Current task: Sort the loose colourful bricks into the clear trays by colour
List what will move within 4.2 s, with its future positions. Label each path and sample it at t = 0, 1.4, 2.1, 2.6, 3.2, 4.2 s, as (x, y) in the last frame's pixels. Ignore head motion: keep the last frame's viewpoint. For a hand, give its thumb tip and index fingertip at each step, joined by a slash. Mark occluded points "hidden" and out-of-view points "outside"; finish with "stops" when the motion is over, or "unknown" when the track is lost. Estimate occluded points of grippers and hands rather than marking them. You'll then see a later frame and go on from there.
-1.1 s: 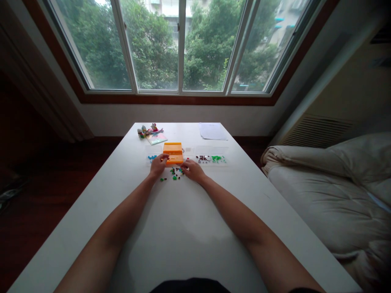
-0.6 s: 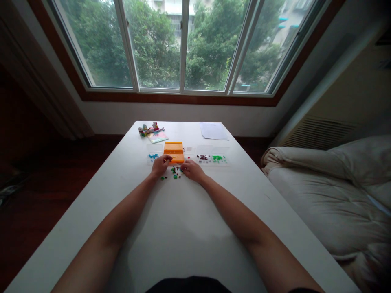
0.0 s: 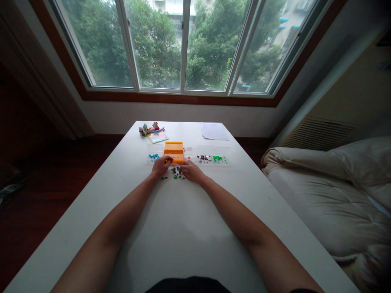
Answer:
right hand: (184, 172)/(180, 173) (219, 151)/(218, 150) (181, 170)/(178, 170) (180, 173)/(175, 172) (178, 175)/(175, 172) (182, 173)/(181, 173)

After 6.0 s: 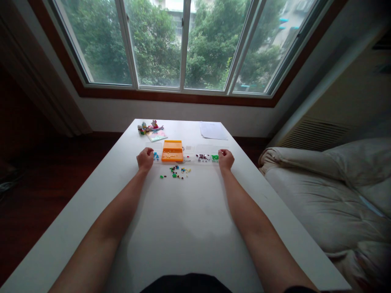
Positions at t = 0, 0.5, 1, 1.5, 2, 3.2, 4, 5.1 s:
left hand: (152, 152)/(153, 151) (153, 153)/(154, 152) (156, 154)/(157, 152) (175, 166)/(177, 165) (178, 168)/(179, 169) stops
right hand: (221, 151)/(221, 151) (220, 149)/(219, 149) (222, 151)/(221, 151) (202, 156)/(201, 156) stops

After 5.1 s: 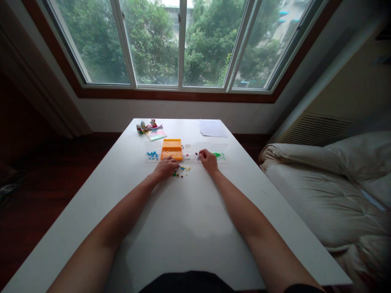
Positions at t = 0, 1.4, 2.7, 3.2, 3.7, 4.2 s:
left hand: (176, 167)/(180, 169) (153, 154)/(158, 152) (157, 155)/(161, 155) (159, 156)/(162, 155) (160, 156)/(163, 156) (161, 157)/(164, 157)
right hand: (201, 154)/(200, 155) (199, 155)/(198, 155) (196, 153)/(192, 151) (202, 151)/(198, 151) (184, 166)/(183, 165) (182, 168)/(180, 168)

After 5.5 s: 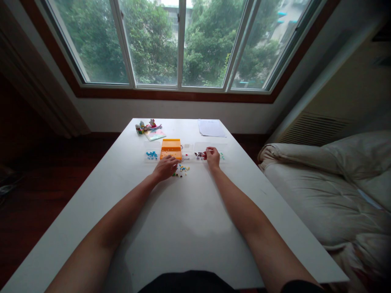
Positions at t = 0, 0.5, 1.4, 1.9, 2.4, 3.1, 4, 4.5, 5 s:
right hand: (207, 149)/(207, 149) (188, 165)/(186, 165) (187, 163)/(186, 164) (184, 167)/(182, 168) (183, 169)/(181, 168) (197, 154)/(196, 153) (188, 166)/(183, 165) (187, 166)/(182, 164) (184, 167)/(181, 166)

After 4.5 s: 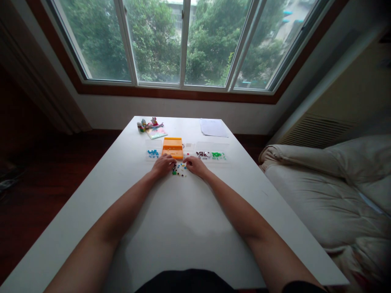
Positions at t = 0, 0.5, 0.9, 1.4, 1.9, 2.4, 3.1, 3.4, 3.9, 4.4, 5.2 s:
left hand: (174, 163)/(177, 164) (174, 163)/(177, 164) (173, 162)/(176, 163) (168, 158)/(172, 158) (166, 158)/(169, 158) (170, 162)/(173, 163) (170, 162)/(172, 161) (169, 161)/(170, 161) (167, 159)/(170, 159) (169, 162)/(169, 164) (166, 163)/(169, 164)
right hand: (188, 165)/(183, 164) (185, 166)/(183, 165) (185, 166)/(183, 167) (185, 166)/(184, 168) (183, 155)/(182, 156) (179, 153)/(175, 153) (176, 166)/(173, 162) (174, 165)/(172, 162) (175, 165)/(173, 166) (195, 152)/(193, 152) (201, 150)/(199, 151)

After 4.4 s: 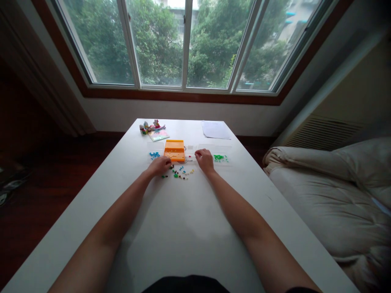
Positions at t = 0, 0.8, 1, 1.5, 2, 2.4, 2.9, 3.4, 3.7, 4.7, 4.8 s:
left hand: (170, 165)/(170, 166) (168, 166)/(171, 167) (173, 165)/(175, 166) (180, 170)/(183, 170) (179, 169)/(181, 169) (172, 159)/(174, 159) (151, 152)/(152, 150) (151, 153)/(152, 151) (150, 153)/(151, 151) (152, 154)/(155, 152) (153, 153)/(155, 152)
right hand: (197, 154)/(195, 155) (203, 153)/(201, 153) (199, 154)/(198, 154) (197, 155)/(195, 156) (196, 156)/(194, 156) (196, 156)/(194, 156) (194, 157)/(192, 157) (178, 174)/(177, 175) stops

